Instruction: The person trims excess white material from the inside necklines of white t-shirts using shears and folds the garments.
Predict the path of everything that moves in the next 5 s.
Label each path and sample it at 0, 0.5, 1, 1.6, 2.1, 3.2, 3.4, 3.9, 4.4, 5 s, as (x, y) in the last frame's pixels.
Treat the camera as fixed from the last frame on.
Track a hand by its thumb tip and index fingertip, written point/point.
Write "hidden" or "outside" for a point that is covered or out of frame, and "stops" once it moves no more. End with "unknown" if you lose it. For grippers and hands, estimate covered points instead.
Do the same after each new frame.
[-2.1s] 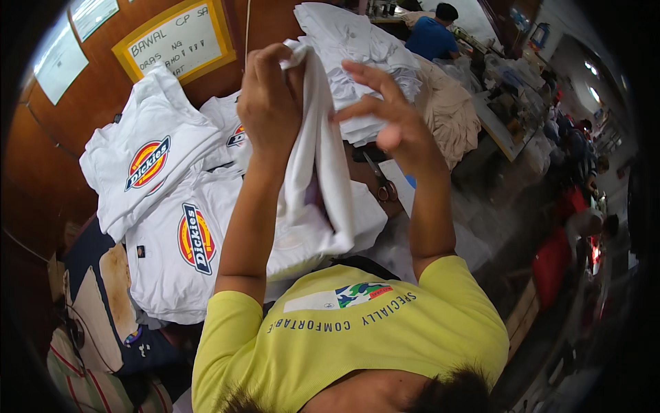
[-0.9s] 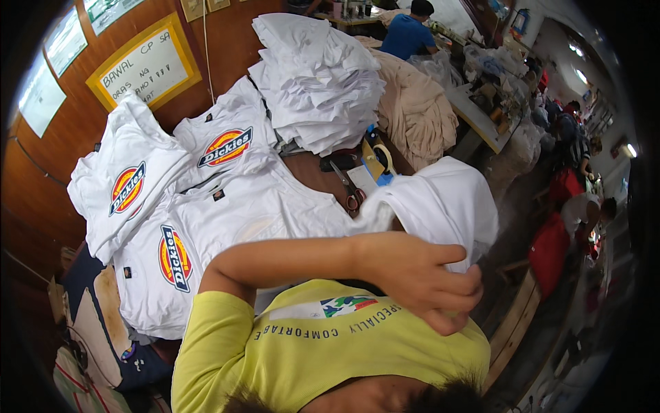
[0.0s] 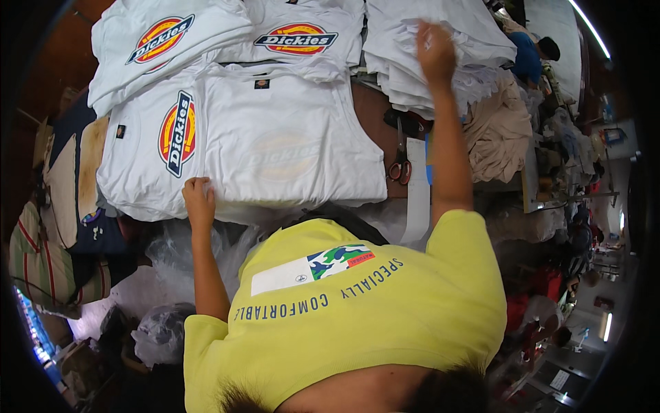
white sleeveless shirt, inside out: (289, 139) (278, 148) (285, 204) (255, 151) (270, 141) (276, 148) (269, 139) (265, 125) (270, 116) (262, 118)
left hand: (211, 187)/(207, 177) (202, 197)/(196, 194) (166, 223)/(164, 219) (103, 54)/(98, 44) (188, 206)/(182, 204) (172, 202)/(179, 209) (160, 189)/(166, 191) (262, 185)/(259, 166) (206, 188)/(193, 170) (174, 176)/(169, 162)
right hand: (419, 29)/(422, 29) (374, 162)/(382, 157) (419, 183)/(423, 175) (435, 32)/(448, 19) (380, 188)/(384, 176) (387, 180)/(389, 181) (392, 163)/(389, 165) (305, 176)/(304, 158) (309, 180)/(308, 161) (319, 158)/(318, 148)

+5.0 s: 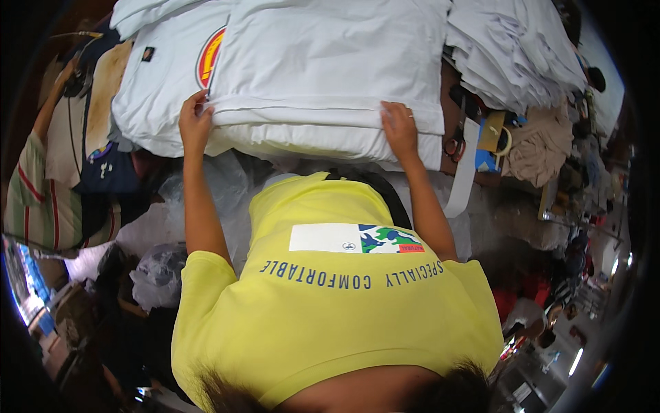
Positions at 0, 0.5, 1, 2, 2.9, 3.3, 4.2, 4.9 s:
white sleeveless shirt, inside out: (330, 60) (327, 56) (338, 39) (346, 53) (344, 60) (343, 60) (344, 68) (342, 63)
black-handled shears: (457, 134) (457, 134) (458, 133) (460, 132) (398, 159) (394, 153) stops
left hand: (209, 108)/(205, 92) (227, 106)/(229, 100) (254, 129)/(253, 121) (360, 126)/(357, 130) (367, 134)/(346, 101) (364, 134)/(362, 117) (365, 136)/(360, 120) (364, 129)/(357, 109)
right hand: (382, 115)/(383, 105) (348, 113)/(356, 99) (411, 109)/(417, 106) (447, 142)/(460, 131) (386, 182)/(398, 155) (383, 178)/(395, 148) stops

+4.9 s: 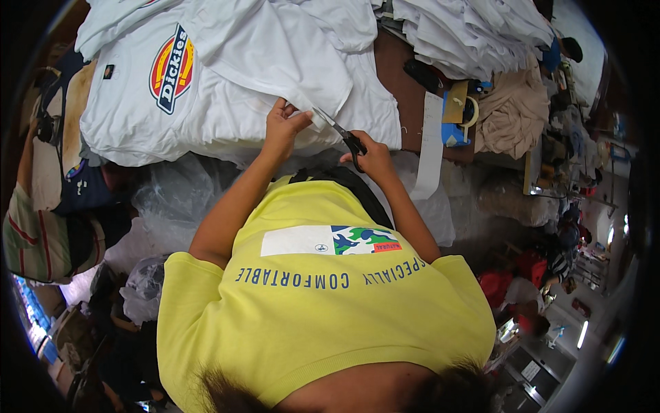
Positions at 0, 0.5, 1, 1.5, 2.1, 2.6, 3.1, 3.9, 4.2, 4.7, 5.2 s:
white sleeveless shirt, inside out: (280, 52) (281, 48) (281, 45) (279, 43) (276, 38) (277, 33) (275, 31) (278, 28) (279, 27) (289, 28) (291, 31)
black-handled shears: (343, 134) (341, 129) (336, 122) (332, 117) (327, 108) (329, 109) (331, 110) (321, 96) (327, 101) (319, 93) (314, 92)
left hand: (309, 114)/(302, 95) (308, 110)/(299, 90) (305, 106)/(294, 84) (303, 103)/(288, 77) (300, 99)/(288, 72) (294, 90)/(280, 64) (286, 79)/(271, 57) (294, 91)/(271, 56) (296, 88)/(271, 56) (287, 86)/(260, 58) (288, 90)/(257, 60)
right hand: (340, 160)/(351, 134) (337, 153)/(349, 130) (330, 147)/(344, 121) (323, 143)/(341, 112) (320, 137)/(337, 108) (323, 135)/(338, 108) (337, 127)/(340, 108) (318, 127)/(334, 93) (324, 126)/(336, 100) (322, 123)/(333, 91) (318, 124)/(327, 91)

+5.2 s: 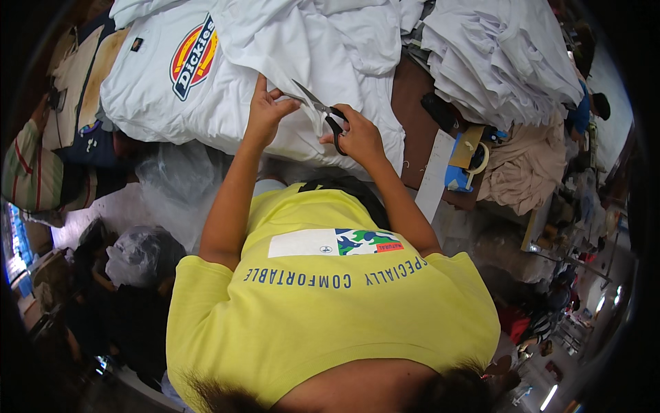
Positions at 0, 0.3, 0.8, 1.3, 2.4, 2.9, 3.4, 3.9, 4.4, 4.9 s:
white sleeveless shirt, inside out: (312, 43) (309, 39) (303, 34) (301, 33) (298, 31) (297, 30) (297, 26) (298, 22) stops
black-handled shears: (323, 109) (325, 112) (321, 108) (329, 116) (324, 108) (321, 104) (313, 92) (309, 83) stops
left hand: (296, 102)/(274, 66) (299, 102)/(279, 65) (291, 95)/(278, 61) (291, 91)/(279, 60) (284, 82)/(271, 50) (282, 80)/(265, 46) (280, 75)/(263, 40) (281, 72)/(267, 37) (277, 65)/(260, 32) (276, 63)/(258, 31)
right hand: (319, 142)/(336, 111) (319, 143)/(337, 115) (317, 139)/(337, 109) (321, 141)/(340, 116) (316, 130)/(334, 107) (313, 126)/(330, 103) (305, 119)/(326, 91) (300, 116)/(325, 83) (299, 113)/(323, 81) (297, 109)/(322, 81)

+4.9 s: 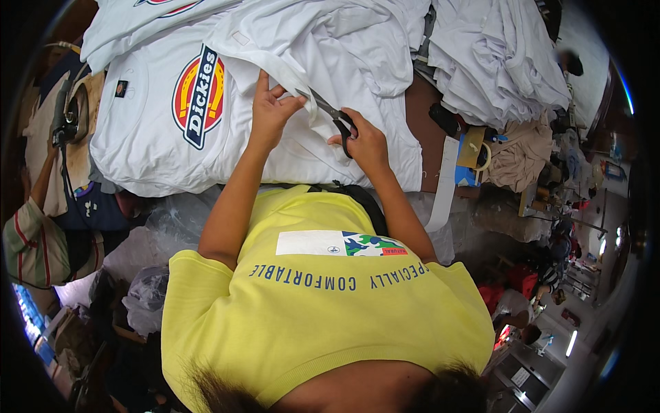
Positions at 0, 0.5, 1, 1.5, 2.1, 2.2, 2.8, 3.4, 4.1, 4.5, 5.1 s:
white sleeveless shirt, inside out: (322, 50) (321, 47) (321, 45) (319, 46) (320, 47) (318, 46) (318, 42) (318, 40) (319, 39) (319, 36) (319, 33)
black-handled shears: (334, 115) (333, 115) (323, 106) (323, 106) (319, 101) (318, 101) (316, 99) (317, 100) (316, 95) (311, 90) (307, 86)
left hand: (304, 99)/(272, 62) (298, 94)/(274, 63) (298, 97)/(275, 61) (296, 95)/(275, 61) (294, 95)/(271, 57) (294, 94)/(271, 57) (290, 90)/(265, 54) (290, 90)/(267, 55) (285, 85)/(263, 50) (282, 81)/(256, 46) (278, 78)/(244, 44)
right hand: (328, 143)/(346, 111) (326, 140)/(343, 114) (318, 139)/(336, 100) (319, 138)/(336, 105) (317, 133)/(335, 97) (317, 132)/(334, 98) (313, 129)/(332, 99) (315, 127)/(331, 98) (314, 122)/(329, 94) (309, 121)/(326, 89) (303, 119)/(323, 85)

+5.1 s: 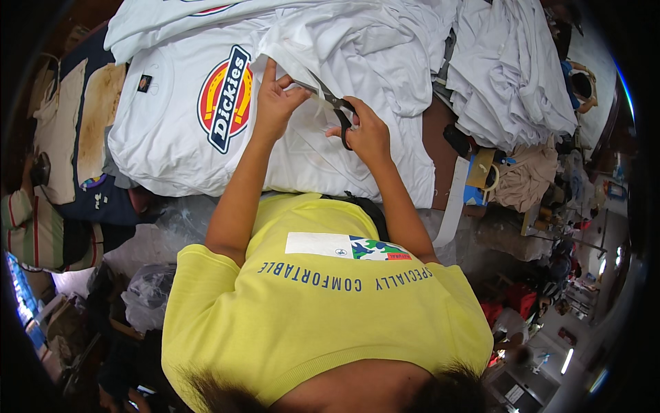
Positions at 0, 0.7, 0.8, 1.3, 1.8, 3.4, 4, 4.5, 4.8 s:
white sleeveless shirt, inside out: (351, 52) (349, 50) (348, 49) (350, 46) (352, 46) (343, 69) (348, 99) (352, 108) (352, 108)
black-handled shears: (334, 101) (333, 99) (336, 102) (332, 95) (326, 89) (378, 158) (357, 162) (410, 182) (373, 162)
thin strip of white trimming: hidden hidden hidden hidden hidden (311, 142) (311, 137) (257, 230) hidden
left hand: (309, 91)/(276, 53) (307, 89)/(277, 52) (305, 86)/(275, 49) (305, 84)/(273, 47) (305, 83)/(271, 48) (266, 74)/(264, 63) (316, 144)/(310, 135) (259, 229)/(259, 220) (342, 156)/(342, 154)
right hand: (328, 133)/(349, 102) (328, 127)/(348, 99) (329, 129)/(348, 102) (327, 122)/(345, 98) (323, 119)/(343, 90) (378, 176)/(390, 154) (362, 179)/(370, 161) (396, 198)/(404, 181) (371, 180)/(379, 165)

